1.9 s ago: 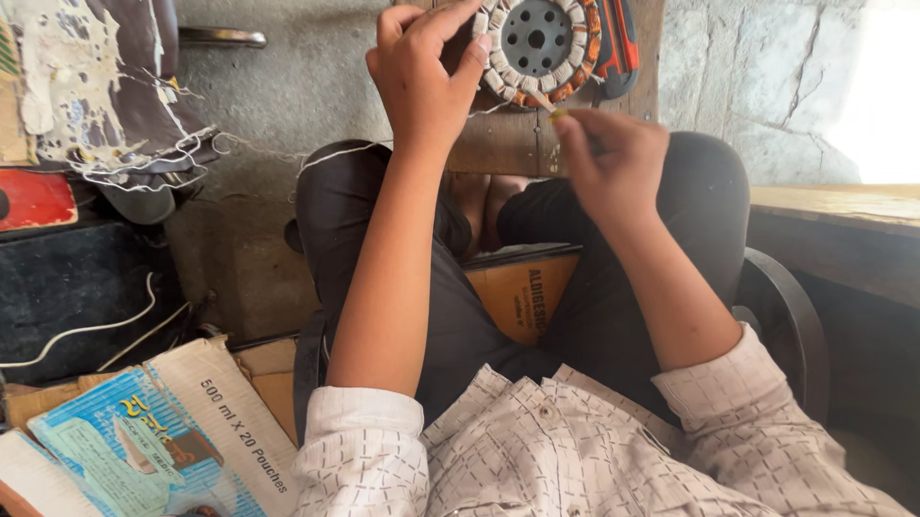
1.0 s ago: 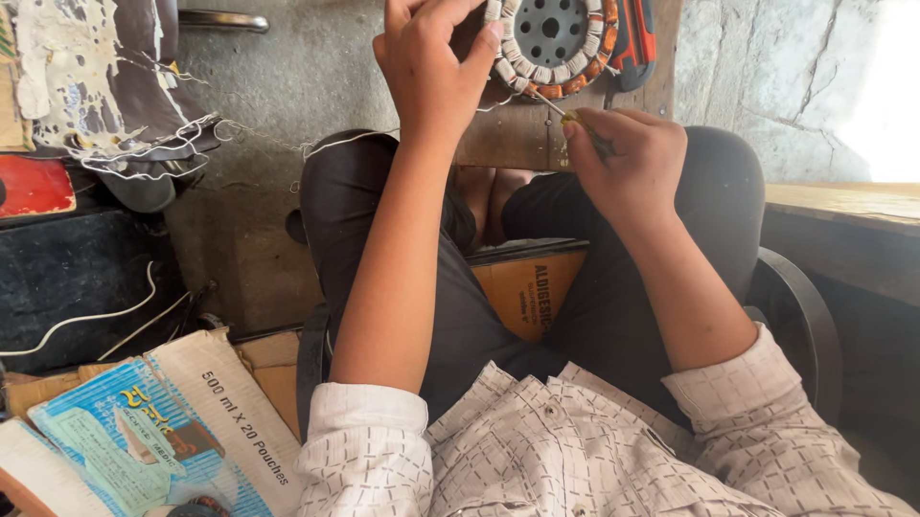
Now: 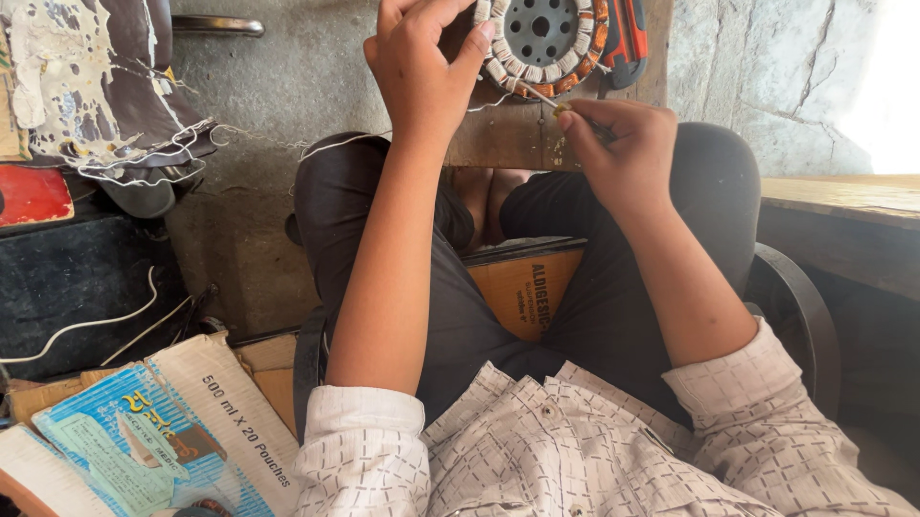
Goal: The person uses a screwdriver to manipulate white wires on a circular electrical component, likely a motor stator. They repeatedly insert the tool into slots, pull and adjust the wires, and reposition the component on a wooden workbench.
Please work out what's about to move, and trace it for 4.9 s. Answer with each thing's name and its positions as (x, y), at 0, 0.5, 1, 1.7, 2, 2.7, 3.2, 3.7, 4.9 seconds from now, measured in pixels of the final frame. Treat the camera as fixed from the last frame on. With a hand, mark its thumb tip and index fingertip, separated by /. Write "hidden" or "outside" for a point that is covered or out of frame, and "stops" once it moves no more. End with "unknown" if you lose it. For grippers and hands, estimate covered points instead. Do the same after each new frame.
yellow-handled screwdriver: (562, 109) (554, 110) (556, 112) (549, 108) (540, 108) (541, 107) (554, 113) (536, 108) (571, 125)
white thread piece: (346, 141) (346, 141) (346, 141) (346, 141) (346, 141) (478, 94) (502, 93) (500, 87) (481, 89)
left hand: (490, 28)/outside (490, 27)/outside (491, 27)/outside (491, 29)/outside (505, 61)/outside (488, 17)/(481, 9) (500, 84)/(503, 69) (510, 33)/(511, 45) (463, 22)/(457, 22)
right hand: (568, 115)/(574, 103) (556, 115)/(566, 105) (560, 118)/(565, 110) (554, 112)/(562, 101) (543, 113)/(552, 100) (541, 113)/(551, 99) (553, 112)/(560, 102) (536, 113)/(545, 99) (570, 135)/(579, 120)

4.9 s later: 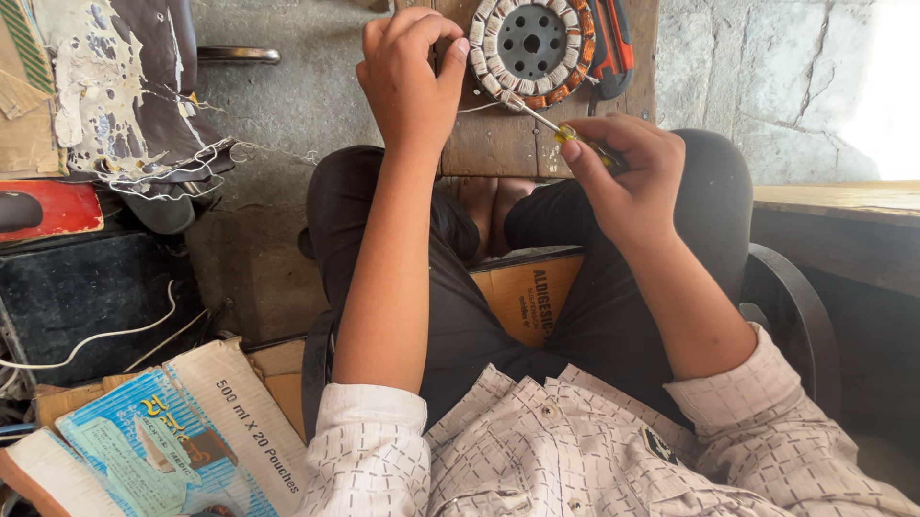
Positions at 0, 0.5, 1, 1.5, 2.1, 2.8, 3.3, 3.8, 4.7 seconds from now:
yellow-handled screwdriver: (566, 135) (569, 149) (578, 173) (602, 214) (527, 360) (596, 296) (552, 127) (554, 122) (569, 111)
long white thread: (512, 101) (518, 111) (528, 125) (536, 143) (504, 224) (489, 141) stops
left hand: (463, 43)/(457, 43) (465, 38)/(458, 39) (465, 38)/(458, 38) (466, 37)/(461, 40) (466, 38)/(462, 42) (471, 37)/(464, 41) (468, 41)/(462, 40) (471, 42)/(465, 41) (481, 26)/(470, 37)
right hand: (565, 144)/(573, 130) (571, 160)/(574, 147) (580, 182)/(585, 169) (596, 219)/(604, 202) (520, 357)/(525, 322) (619, 302)/(604, 290) (549, 135)/(561, 117) (551, 128)/(560, 113) (570, 118)/(582, 103)

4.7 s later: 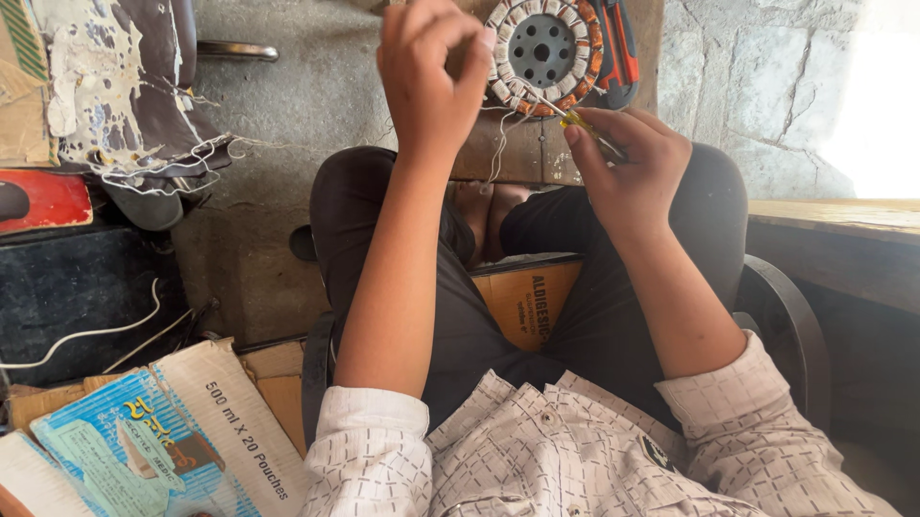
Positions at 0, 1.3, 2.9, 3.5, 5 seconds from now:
yellow-handled screwdriver: (572, 121) (627, 105) hidden (749, 395) (540, 145)
long white thread: (499, 148) (520, 151) (737, 260) (615, 322) (512, 123)
left hand: (489, 34)/(478, 43) (499, 85)/(499, 93) (512, 58)/(502, 56) (511, 52)/(500, 52) (506, 130)/(491, 145)
right hand: (573, 127)/(585, 113) (632, 113)/(630, 111) outside (911, 358)/(915, 326) (544, 146)/(552, 143)

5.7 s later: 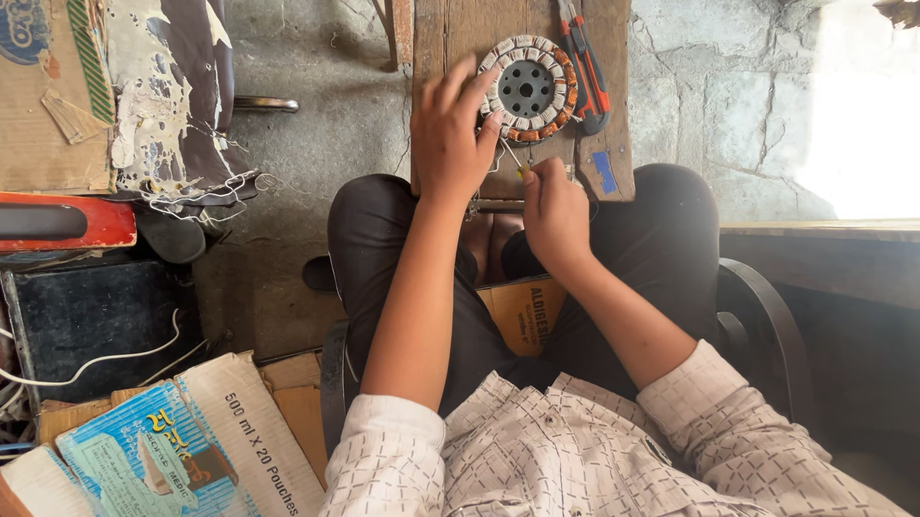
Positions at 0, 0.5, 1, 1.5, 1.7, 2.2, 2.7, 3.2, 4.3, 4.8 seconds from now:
yellow-handled screwdriver: (525, 171) (525, 182) (523, 177) (521, 177) (515, 177) (512, 181) (621, 102) (608, 85) stops
white thread piece: hidden hidden hidden hidden hidden hidden (408, 131) (479, 140) (492, 132) (400, 118)
left hand: (496, 112)/(493, 82) (502, 114)/(501, 94) (502, 118)/(503, 95) (507, 121)/(503, 106) (509, 143)/(505, 128) (472, 106)/(473, 112) (282, 107)/(271, 108) (465, 136)/(451, 113) (489, 142)/(486, 122) (319, 109)/(305, 106)
right hand: (529, 172)/(536, 177) (532, 184)/(537, 191) (530, 178)/(534, 191) (524, 183)/(528, 188) (512, 184)/(518, 183) (506, 185)/(513, 180) (607, 103)/(623, 92) (618, 92)/(621, 69) (520, 144)/(521, 137) (518, 145)/(520, 137)

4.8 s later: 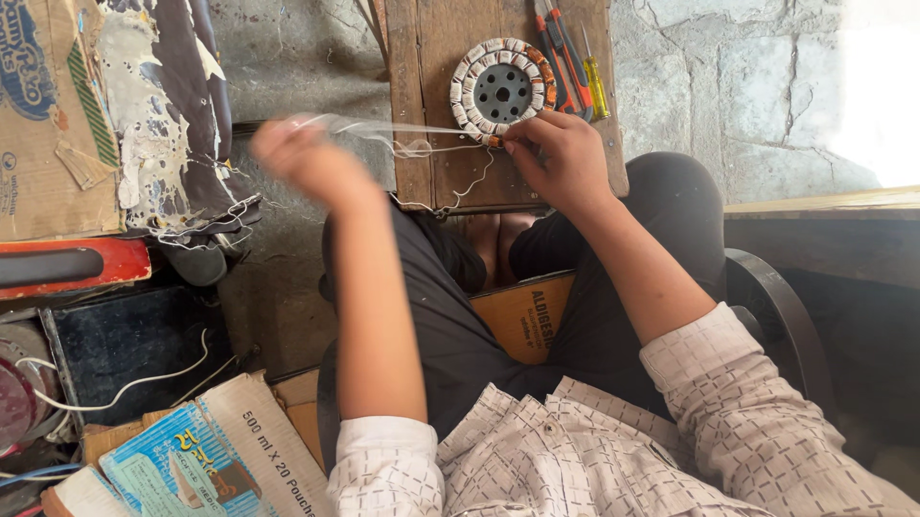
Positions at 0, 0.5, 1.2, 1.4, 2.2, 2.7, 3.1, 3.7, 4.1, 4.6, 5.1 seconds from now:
long white thread: (469, 188) (469, 188) (469, 188) (469, 188) (469, 188) (469, 188) (466, 192) (424, 144) (433, 159) (426, 159) (434, 164)
white thread piece: (388, 131) (396, 121) (424, 149) (441, 146) (273, 140) (395, 61) hidden hidden hidden hidden hidden
left hand: (311, 130)/(297, 128) (479, 147)/(467, 122) (296, 129)/(248, 133) (457, 120)/(433, 115) (255, 150)/(238, 165) (378, 114)/(296, 103) (343, 116)/(340, 127) (387, 130)/(386, 135) (277, 149)/(264, 146) (408, 176)/(403, 162) (328, 172)/(307, 145)
right hand: (510, 146)/(510, 138) (508, 147)/(510, 138) (505, 145)/(509, 138) (504, 146)/(508, 138) (501, 147)/(505, 140) (502, 146)/(504, 140) (493, 159)/(510, 158) (473, 169)/(480, 159) stops

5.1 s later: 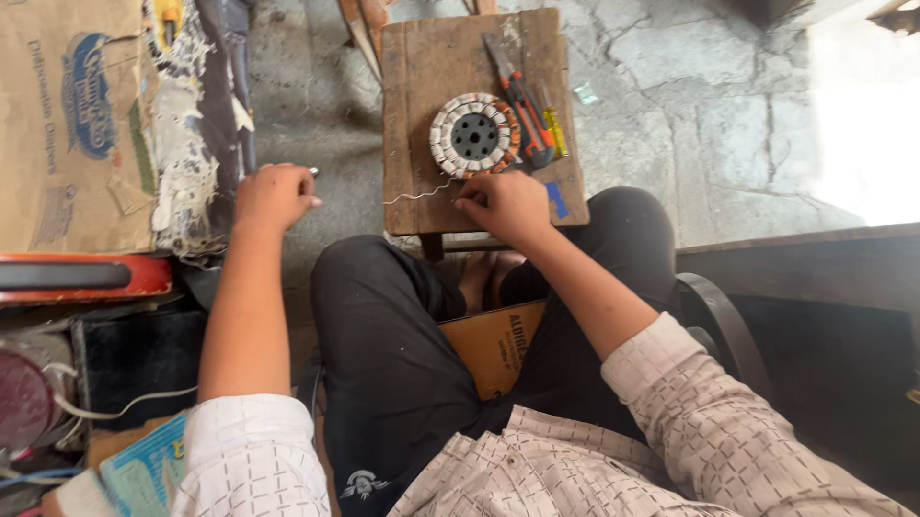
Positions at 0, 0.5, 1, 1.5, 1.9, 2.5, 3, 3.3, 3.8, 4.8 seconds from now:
long white thread: (417, 195) (412, 197) (409, 192) (454, 183) (366, 199) (380, 205) (373, 203) (371, 203) (362, 203) (365, 194)
left hand: (335, 208)/(318, 185) (392, 229)/(396, 235) (286, 151)/(271, 147) (453, 194)/(447, 188) (457, 181)/(449, 177) (461, 173)/(454, 171) (466, 178)/(460, 170) (468, 187)/(464, 185) (463, 176)/(465, 170) (494, 175)/(501, 172)
right hand: (461, 203)/(467, 198) (460, 204)/(469, 200) (460, 204)/(467, 200) (480, 179)/(489, 174) (480, 185)/(486, 179) (480, 184)/(486, 177) (479, 185)/(487, 178) (483, 193)/(481, 171) (481, 185)/(483, 178) (500, 183)/(493, 170)

